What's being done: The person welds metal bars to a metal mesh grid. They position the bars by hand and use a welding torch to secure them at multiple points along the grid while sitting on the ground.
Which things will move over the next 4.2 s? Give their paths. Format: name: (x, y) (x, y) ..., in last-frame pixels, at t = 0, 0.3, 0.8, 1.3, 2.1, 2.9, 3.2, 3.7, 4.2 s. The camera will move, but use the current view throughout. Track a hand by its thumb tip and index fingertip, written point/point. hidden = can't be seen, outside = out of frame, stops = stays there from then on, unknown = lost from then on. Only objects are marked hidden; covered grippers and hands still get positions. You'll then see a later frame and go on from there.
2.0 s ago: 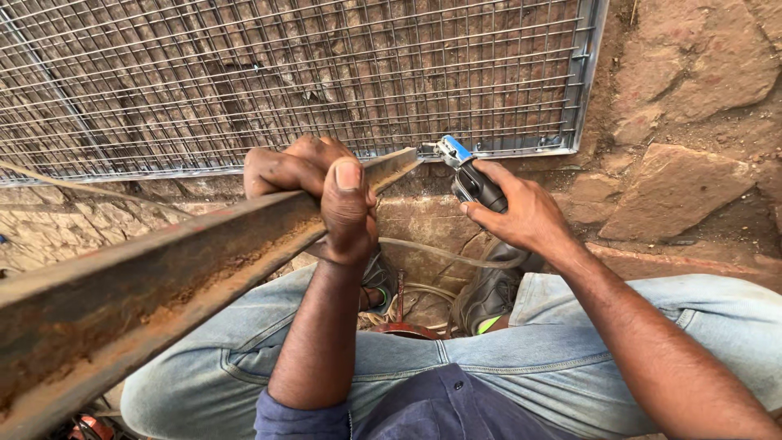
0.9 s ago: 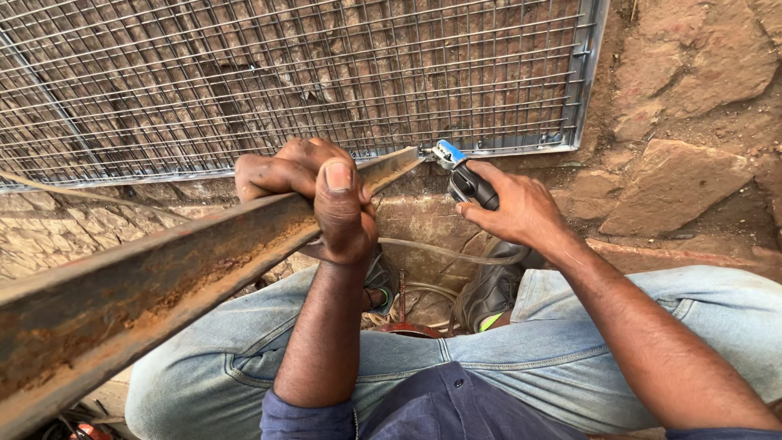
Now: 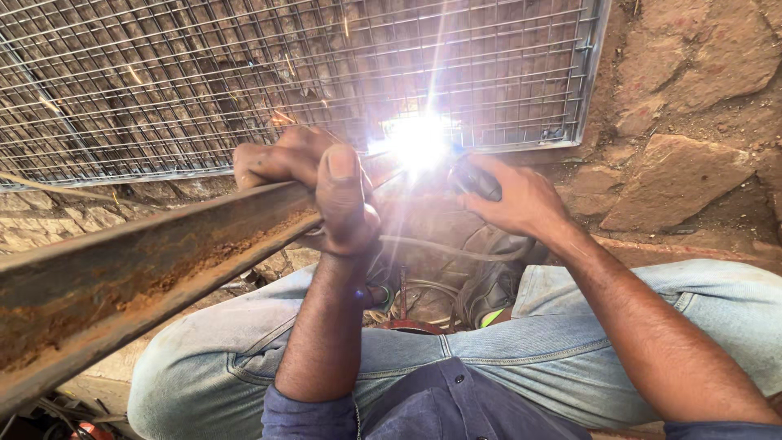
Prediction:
rusty angle iron bar: (208, 247) (209, 246) (211, 247) (211, 241) (183, 223) (378, 160) (402, 130) (447, 139) (522, 120)
blue and black welding torch with cable: (472, 175) (470, 176) (467, 172) (472, 177) (499, 128) (546, 144) (622, 160) (649, 156) (637, 152)
left hand: (338, 144)/(297, 170) (338, 147)/(296, 166) (333, 154)/(286, 166) (331, 149)/(295, 169) (287, 151)/(264, 176) (388, 112)/(353, 100) (411, 85)/(382, 69) (468, 100)/(427, 74) (543, 74)/(517, 45)
right hand: (462, 202)/(470, 157) (462, 204)/(469, 157) (462, 205)/(473, 164) (464, 204)/(472, 159) (496, 157)/(511, 115) (533, 173)/(556, 124) (600, 196)/(636, 143) (623, 189)/(660, 140) (621, 181)/(655, 135)

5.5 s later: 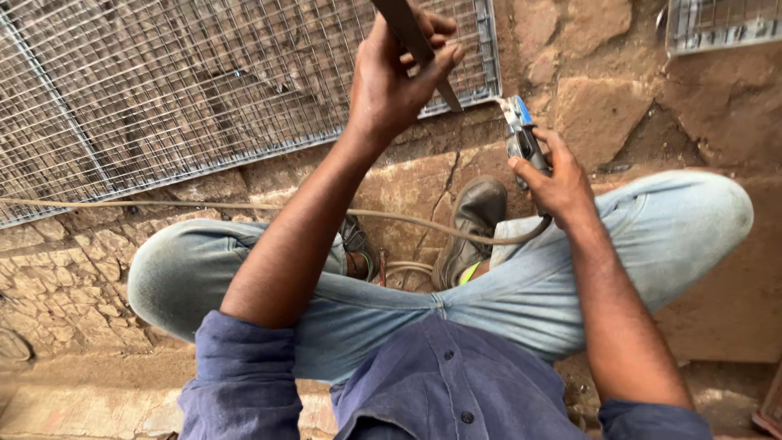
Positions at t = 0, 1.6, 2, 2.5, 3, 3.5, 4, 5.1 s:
rusty angle iron bar: (413, 39) outside outside outside (391, 39) (369, 46) (365, 59) (384, 156)
blue and black welding torch with cable: (524, 141) (699, 155) (597, 159) (570, 148) (562, 150) (554, 155) (549, 154) (525, 157)
left hand: (454, 50)/(428, 28) (525, 181)/(476, 145) (558, 146)/(490, 86) (515, 101)/(485, 50) (509, 115)/(498, 72) (496, 118)/(485, 78) (513, 122)/(489, 77) (533, 88)/(493, 96)
right hand: (513, 161)/(535, 131) (714, 174)/(707, 148) (618, 152)/(589, 146) (566, 165)/(569, 133) (562, 176)/(561, 145) (553, 181)/(552, 151) (547, 181)/(550, 148) (521, 183)/(529, 148)

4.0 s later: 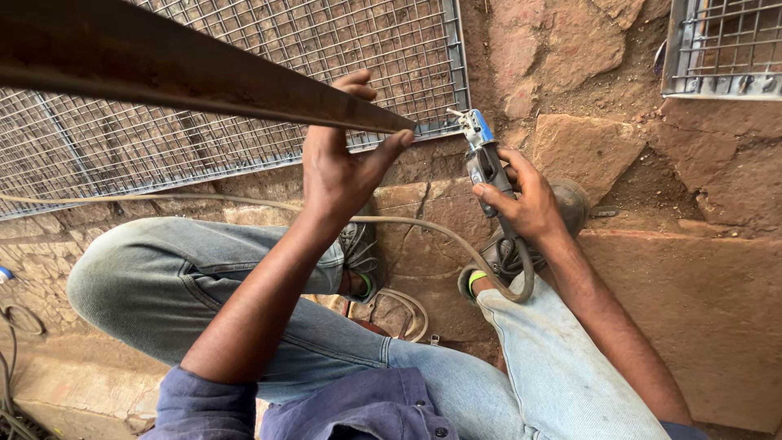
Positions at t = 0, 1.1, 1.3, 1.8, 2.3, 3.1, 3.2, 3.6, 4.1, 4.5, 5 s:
rusty angle iron bar: (226, 78) (212, 189) (214, 188) (216, 185) (222, 187) (204, 209) (211, 223) (306, 166) (374, 232) (372, 261) (284, 277)
blue and black welding torch with cable: (485, 161) (468, 162) (468, 165) (462, 167) (465, 166) (530, 160) (524, 169) (508, 154) (533, 120) (519, 166) (509, 230)
left hand: (409, 137)/(373, 92) (382, 114)/(357, 118) (386, 113)/(361, 117) (383, 108)/(359, 111) (389, 114)/(363, 116) (346, 143)/(320, 130) (333, 161)/(303, 140) (282, 247)/(276, 201) (429, 180)/(400, 147) (443, 192)/(403, 146) (438, 217)/(426, 189)
right hand: (479, 190)/(491, 153) (459, 190)/(476, 151) (461, 195)/(473, 158) (457, 195)/(471, 159) (457, 193)/(472, 162) (553, 178)/(525, 152) (540, 182)/(525, 154) (511, 200)/(522, 137) (551, 146)/(537, 119) (552, 182)/(509, 160) (524, 254)/(500, 223)

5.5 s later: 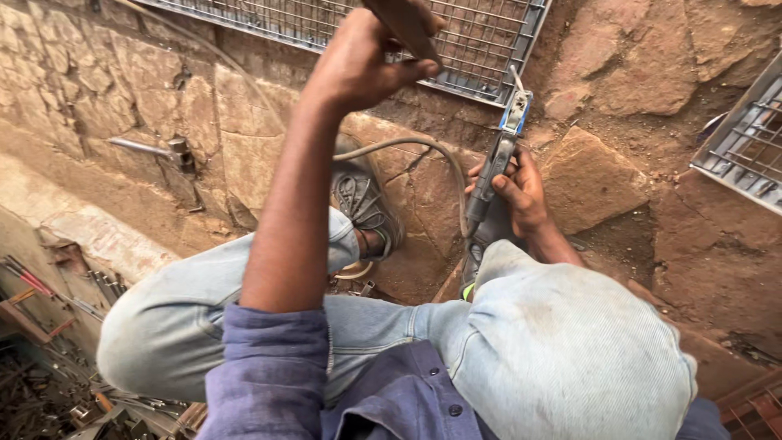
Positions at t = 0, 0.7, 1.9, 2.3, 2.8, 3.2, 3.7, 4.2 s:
rusty angle iron bar: (401, 22) outside (249, 49) (265, 39) outside outside outside (242, 2)
blue and black welding torch with cable: (499, 156) (495, 140) (468, 115) (464, 118) (487, 115) (479, 113) (475, 114) (471, 108)
left hand: (435, 71)/(436, 29) (413, 48)/(403, 5) (368, 10)/(377, 23) outside/(380, 22) outside outside/(414, 4) outside outside
right hand: (497, 180)/(495, 149) (491, 166)/(495, 135) (448, 147)/(476, 105) (444, 147)/(471, 110) (472, 145)/(497, 109) (463, 144)/(485, 109) (458, 142)/(485, 104) (455, 136)/(480, 108)

